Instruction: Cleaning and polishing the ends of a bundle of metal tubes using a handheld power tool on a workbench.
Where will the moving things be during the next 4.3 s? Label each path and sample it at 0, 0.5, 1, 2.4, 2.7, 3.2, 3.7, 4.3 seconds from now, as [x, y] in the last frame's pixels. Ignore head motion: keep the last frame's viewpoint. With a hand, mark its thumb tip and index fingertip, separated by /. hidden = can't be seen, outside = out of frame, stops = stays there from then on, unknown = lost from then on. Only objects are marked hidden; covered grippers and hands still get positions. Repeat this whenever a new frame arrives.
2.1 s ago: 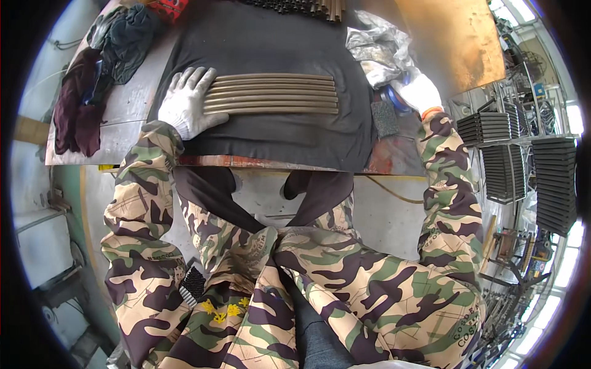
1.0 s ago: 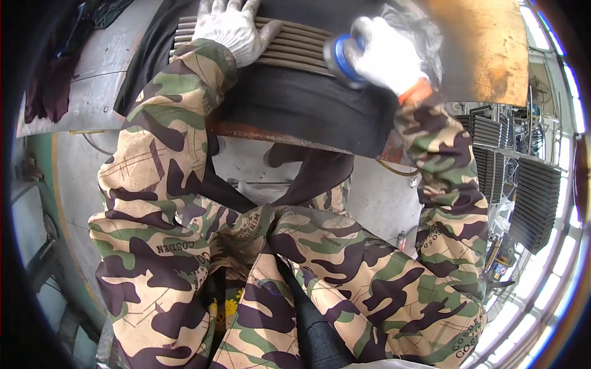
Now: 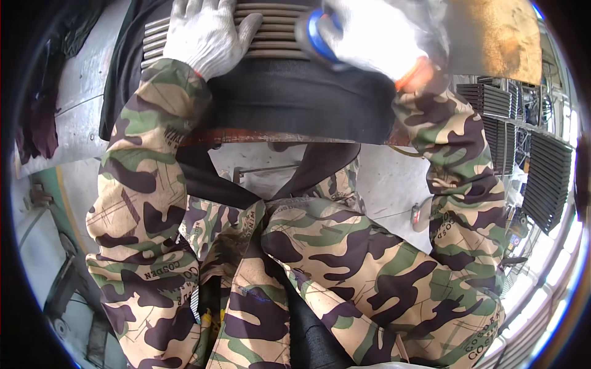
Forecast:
blue handheld orbital sander: [321, 35] [340, 32] [336, 25] [321, 18] [328, 15] [331, 27] [328, 19] [290, 22]
left hand: [249, 14]/outside [238, 12]/outside [245, 23]/outside [253, 20]/outside [250, 25]/outside [248, 24]/outside [246, 29]/outside [234, 28]/outside
right hand: [330, 7]/outside [334, 5]/[344, 4] [337, 2]/outside [321, 3]/outside [328, 1]/outside [336, 10]/[337, 2] [328, 3]/outside [299, 6]/outside

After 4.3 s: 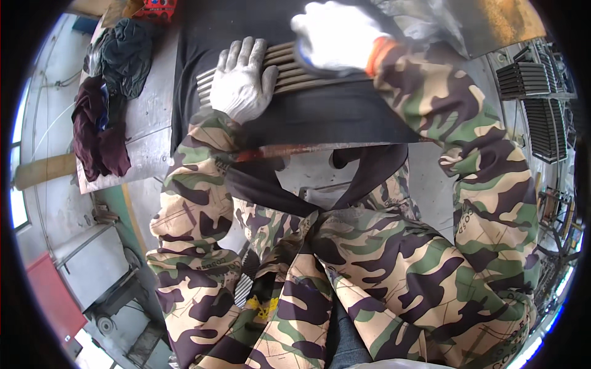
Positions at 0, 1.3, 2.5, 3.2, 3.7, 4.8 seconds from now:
blue handheld orbital sander: [312, 54] [349, 63] [360, 63] [345, 65] [357, 55] [329, 60]
bundle of metal tubes: [280, 69] [284, 69] [291, 75] [287, 74] [284, 74] [279, 76]
left hand: [269, 67]/[255, 42] [249, 41]/[232, 28] [250, 51]/[233, 36] [247, 54]/[230, 37] [249, 61]/[233, 42] [241, 70]/[221, 47]
right hand: [315, 39]/[310, 29] [344, 41]/[346, 31] [356, 40]/[360, 31] [339, 39]/[342, 31] [351, 38]/[355, 31] [317, 33]/[321, 25]

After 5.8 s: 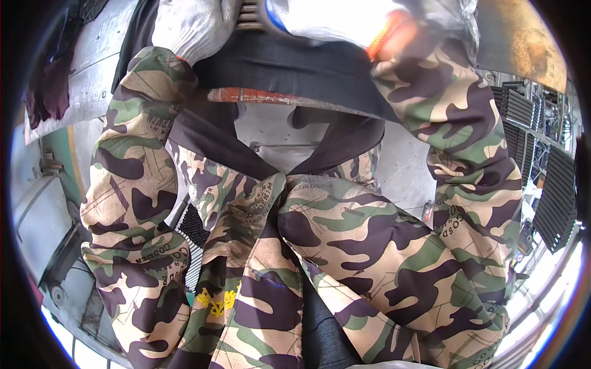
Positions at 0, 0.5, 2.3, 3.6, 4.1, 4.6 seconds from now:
blue handheld orbital sander: [281, 14] [295, 19] [317, 17] [299, 15] [342, 14] [343, 15]
bundle of metal tubes: [249, 13] [255, 18] [270, 18] [259, 11] [279, 5] [280, 1]
left hand: outside outside [230, 8]/outside outside outside outside

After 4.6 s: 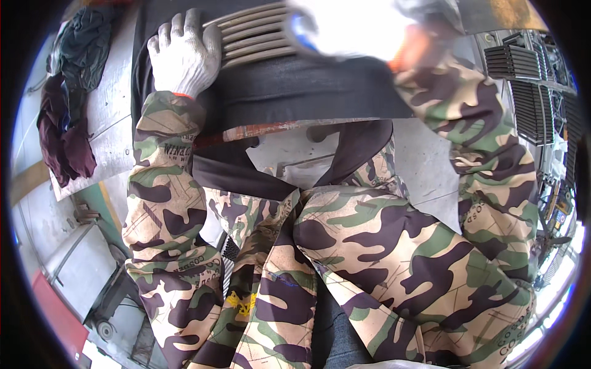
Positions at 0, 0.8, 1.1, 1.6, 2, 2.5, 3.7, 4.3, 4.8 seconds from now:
blue handheld orbital sander: [305, 32] [328, 24] [320, 11] [324, 19] [248, 21] [275, 21] [263, 35] [264, 35] [298, 23]
bundle of metal tubes: [254, 34] [260, 34] [260, 33] [264, 39] [237, 55] [245, 49] [242, 51] [242, 48] [246, 44]
left hand: [210, 30]/[199, 12] [214, 27]/[202, 10] [214, 27]/[201, 10] [218, 37]/[212, 24] [202, 43]/[197, 23] [209, 43]/[197, 29] [211, 44]/[187, 27] [215, 34]/[191, 19] [214, 30]/[190, 15]
right hand: [305, 13]/[311, 3] [325, 2]/outside outside outside [244, 16]/[243, 12] [271, 12]/[268, 3] [257, 18]/[255, 6] [256, 18]/[251, 5] [292, 3]/outside

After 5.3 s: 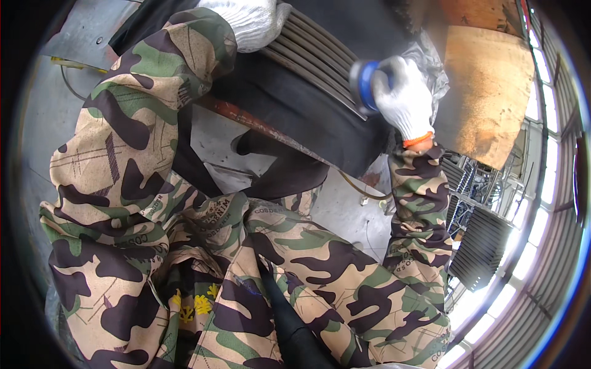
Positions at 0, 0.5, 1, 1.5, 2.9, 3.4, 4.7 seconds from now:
blue handheld orbital sander: [370, 86] [363, 76] [327, 53] [322, 48] [326, 48] [296, 41] [301, 42]
bundle of metal tubes: [288, 41] [284, 35] [281, 39] [281, 42] [276, 49] [265, 49] [268, 56]
left hand: [282, 2]/outside outside outside [271, 0]/outside [256, 16]/outside [253, 12]/outside [251, 25]/outside
right hand: [380, 73]/[384, 69] [371, 64]/[376, 57] [343, 32]/[352, 27] [339, 25]/[348, 20] [341, 30]/[347, 24] [314, 13]/[324, 6] [317, 11]/[324, 7]

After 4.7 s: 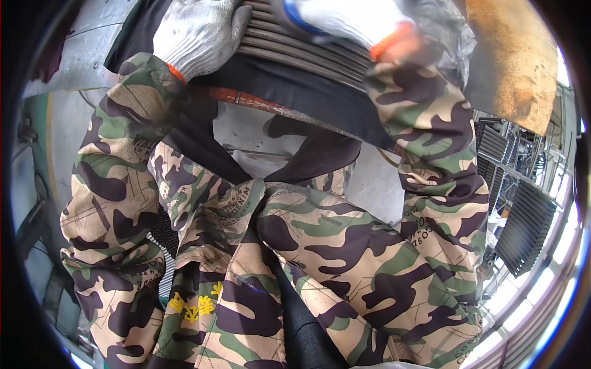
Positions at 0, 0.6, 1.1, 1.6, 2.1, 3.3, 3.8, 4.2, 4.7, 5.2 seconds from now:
blue handheld orbital sander: [297, 13] [293, 13] [308, 18] [376, 43] [362, 36] [384, 50] [384, 53] [297, 21] [323, 37] [326, 32]
bundle of metal tubes: [269, 35] [269, 32] [271, 35] [276, 35] [274, 34] [285, 29] [295, 26] [264, 20] [282, 15] [259, 12]
left hand: [241, 8]/outside [244, 5]/outside [246, 13]/outside [248, 14]/outside [249, 9]/outside outside outside outside outside outside
right hand: outside outside outside [386, 24]/[393, 19] [371, 15]/[377, 5] [395, 34]/[402, 26] [391, 39]/[395, 30] outside [332, 19]/[337, 9] [335, 17]/[338, 7]

